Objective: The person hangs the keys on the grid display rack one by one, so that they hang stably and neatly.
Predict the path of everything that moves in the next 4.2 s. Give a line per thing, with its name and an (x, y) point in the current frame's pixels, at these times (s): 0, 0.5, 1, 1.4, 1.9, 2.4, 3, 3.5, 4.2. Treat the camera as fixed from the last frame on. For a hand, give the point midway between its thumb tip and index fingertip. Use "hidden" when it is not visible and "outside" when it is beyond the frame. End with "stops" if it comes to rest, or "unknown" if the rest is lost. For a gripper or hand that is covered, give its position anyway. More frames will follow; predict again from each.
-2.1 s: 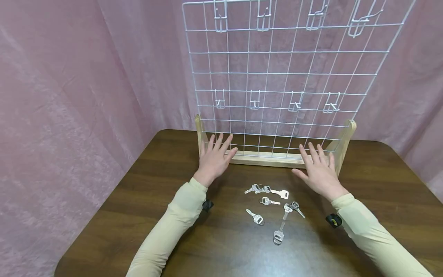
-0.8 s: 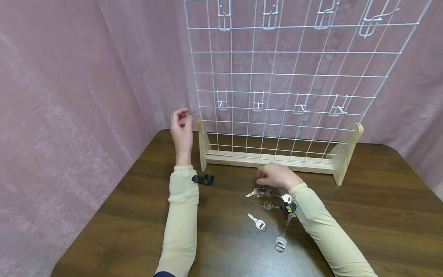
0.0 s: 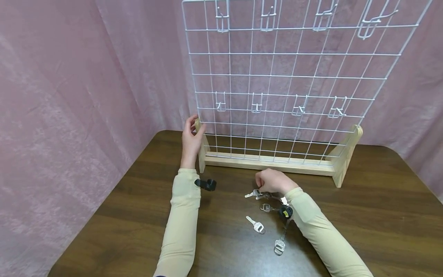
silver key with ring: (253, 194) (255, 194) (257, 187) (260, 176) (263, 166) (263, 157) (268, 149) (273, 153) (265, 129)
right hand: (260, 188) (261, 187) (262, 181) (259, 173) (260, 161) (262, 148) (267, 140) (267, 142) (264, 120)

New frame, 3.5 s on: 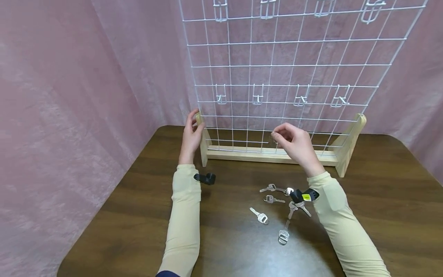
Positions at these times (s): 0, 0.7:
silver key with ring: (276, 145) (267, 120)
right hand: (270, 134) (265, 112)

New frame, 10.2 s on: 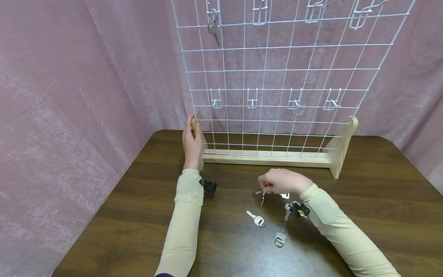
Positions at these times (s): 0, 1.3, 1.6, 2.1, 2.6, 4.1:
silver key with ring: (264, 198) (285, 150) (286, 149) (291, 142) (291, 142) (269, 102)
right hand: (264, 189) (284, 140) (286, 139) (294, 132) (294, 132) (271, 89)

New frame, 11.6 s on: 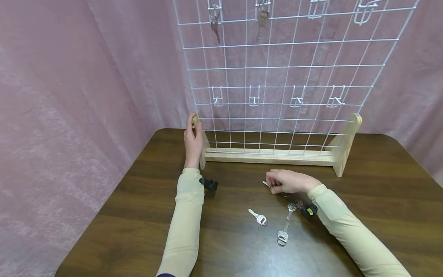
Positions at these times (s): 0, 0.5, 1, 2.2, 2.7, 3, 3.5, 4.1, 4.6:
small silver key with ring: (269, 185) (270, 183) (274, 188) (282, 176) (288, 163) (295, 158) (308, 146) (307, 144) (312, 143)
right hand: (269, 189) (271, 188) (275, 189) (278, 174) (284, 159) (292, 152) (305, 139) (308, 136) (312, 134)

